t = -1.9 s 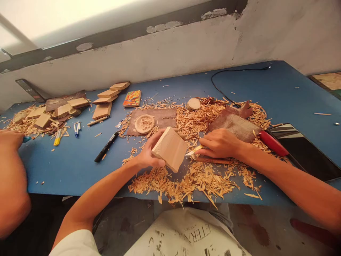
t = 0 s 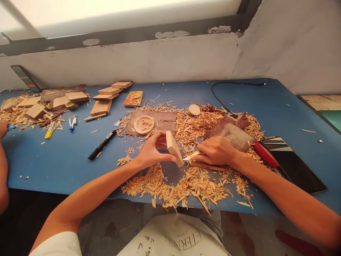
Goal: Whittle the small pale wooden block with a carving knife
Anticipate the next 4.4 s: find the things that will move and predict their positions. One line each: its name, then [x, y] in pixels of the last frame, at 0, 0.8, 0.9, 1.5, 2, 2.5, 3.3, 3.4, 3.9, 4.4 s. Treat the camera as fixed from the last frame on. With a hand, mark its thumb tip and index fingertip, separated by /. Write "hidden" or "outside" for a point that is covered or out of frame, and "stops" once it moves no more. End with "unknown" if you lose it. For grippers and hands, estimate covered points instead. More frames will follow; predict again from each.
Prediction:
small pale wooden block: [174, 148] [180, 161] [179, 161] [179, 161] [179, 161] [176, 161] [177, 161] [177, 162] [179, 164] [179, 163]
yellow-handled carving knife: [193, 155] [197, 152] [196, 152] [192, 157] [189, 154] [189, 151] [188, 154] [191, 145] [187, 157] [187, 157]
left hand: [177, 161]/[171, 138] [181, 180]/[182, 147] [180, 180]/[182, 148] [183, 183]/[184, 150] [181, 184]/[185, 151] [177, 182]/[184, 151] [178, 184]/[184, 152] [177, 184]/[184, 152] [177, 184]/[185, 151] [180, 186]/[185, 152]
right hand: [193, 158]/[203, 153] [196, 154]/[204, 155] [195, 155]/[202, 155] [192, 159]/[200, 159] [189, 156]/[199, 158] [190, 153]/[199, 158] [189, 154]/[198, 156] [193, 144]/[202, 149] [187, 158]/[196, 162] [188, 159]/[200, 162]

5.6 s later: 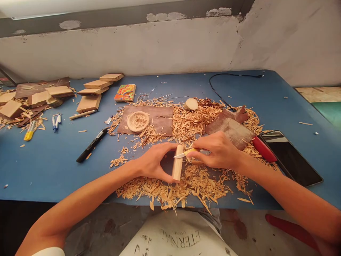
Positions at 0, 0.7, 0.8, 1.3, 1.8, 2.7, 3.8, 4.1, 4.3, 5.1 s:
small pale wooden block: [178, 162] [175, 164] [175, 165] [176, 162] [176, 161] [176, 164] [176, 166] [177, 168] [177, 167] [177, 171]
yellow-handled carving knife: [188, 152] [194, 138] [188, 154] [186, 156] [187, 152] [187, 158] [194, 145] [187, 162] [187, 161] [205, 129]
right hand: [189, 154]/[200, 154] [194, 140]/[204, 144] [189, 153]/[201, 156] [185, 159]/[197, 162] [187, 154]/[196, 154] [186, 161]/[195, 162] [195, 146]/[204, 149] [189, 164]/[198, 164] [187, 163]/[199, 164] [203, 133]/[211, 136]

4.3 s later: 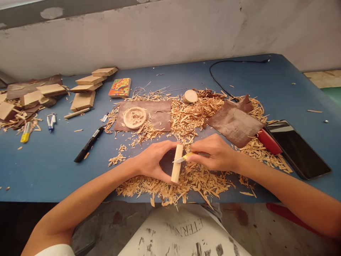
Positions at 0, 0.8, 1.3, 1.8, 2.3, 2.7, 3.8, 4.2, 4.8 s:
small pale wooden block: [177, 164] [177, 167] [178, 167] [178, 164] [178, 170] [179, 169] [178, 166] [177, 166] [179, 170]
yellow-handled carving knife: [186, 156] [205, 123] [188, 160] [189, 156] [211, 121] [190, 157] [189, 155] [192, 147] [187, 161]
right hand: [187, 159]/[199, 159] [203, 127]/[212, 130] [188, 162]/[200, 160] [189, 158]/[199, 156] [207, 121]/[215, 125] [190, 160]/[200, 158] [189, 158]/[198, 155] [193, 146]/[202, 145] [189, 164]/[198, 162]

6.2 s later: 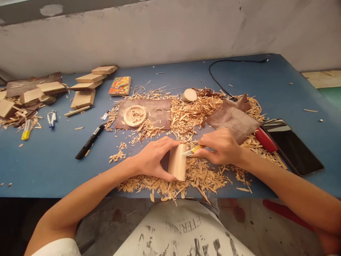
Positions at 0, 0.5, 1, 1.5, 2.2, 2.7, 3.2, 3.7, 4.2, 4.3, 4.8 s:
yellow-handled carving knife: [194, 149] [194, 153] [194, 151] [196, 146] [192, 154] [192, 151] [198, 132] [189, 155] [190, 151] [190, 150] [204, 119]
right hand: [194, 153]/[203, 150] [194, 158]/[204, 154] [194, 152]/[206, 148] [195, 149]/[203, 146] [192, 158]/[201, 153] [192, 156]/[202, 150] [200, 135]/[208, 136] [189, 159]/[199, 156] [191, 154]/[201, 150] [190, 154]/[202, 149] [205, 120]/[215, 124]

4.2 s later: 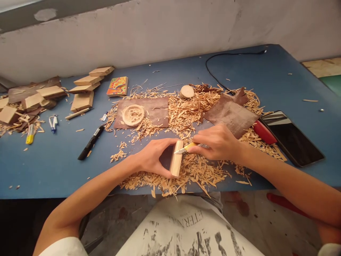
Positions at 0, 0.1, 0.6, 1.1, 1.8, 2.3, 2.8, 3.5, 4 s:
small pale wooden block: [176, 158] [177, 158] [177, 163] [173, 148] [175, 164] [165, 135] [177, 134] [180, 138] [193, 123]
yellow-handled carving knife: [188, 147] [188, 146] [202, 115] [196, 122] [188, 133] [160, 110] [160, 116] [145, 109] [150, 113]
left hand: [176, 179]/[183, 144] [177, 179]/[183, 144] [175, 181]/[183, 147] [177, 174]/[180, 135] [172, 193]/[187, 148] [175, 156]/[169, 122] [175, 151]/[169, 125] [149, 120]/[150, 112] [151, 122]/[156, 117]
right hand: [188, 150]/[199, 146] [188, 150]/[200, 145] [202, 116]/[213, 119] [196, 124]/[203, 125] [187, 139]/[184, 140] [174, 162]/[169, 129] [178, 143]/[170, 127] [187, 142]/[178, 133] [190, 128]/[193, 123]

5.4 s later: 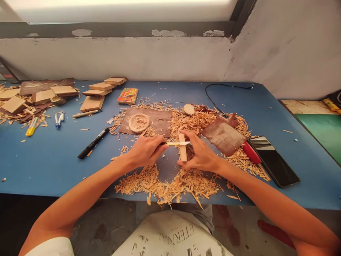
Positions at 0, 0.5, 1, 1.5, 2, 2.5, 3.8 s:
left hand: [168, 146]/[165, 146] [168, 145]/[165, 148] [168, 147]/[166, 151] [168, 147]/[163, 152] [169, 146]/[162, 152] [168, 142]/[160, 146] [169, 145]/[162, 148]
right hand: [179, 162]/[179, 131] [179, 166]/[179, 137] [180, 166]/[181, 140] [180, 165]/[181, 140] stops

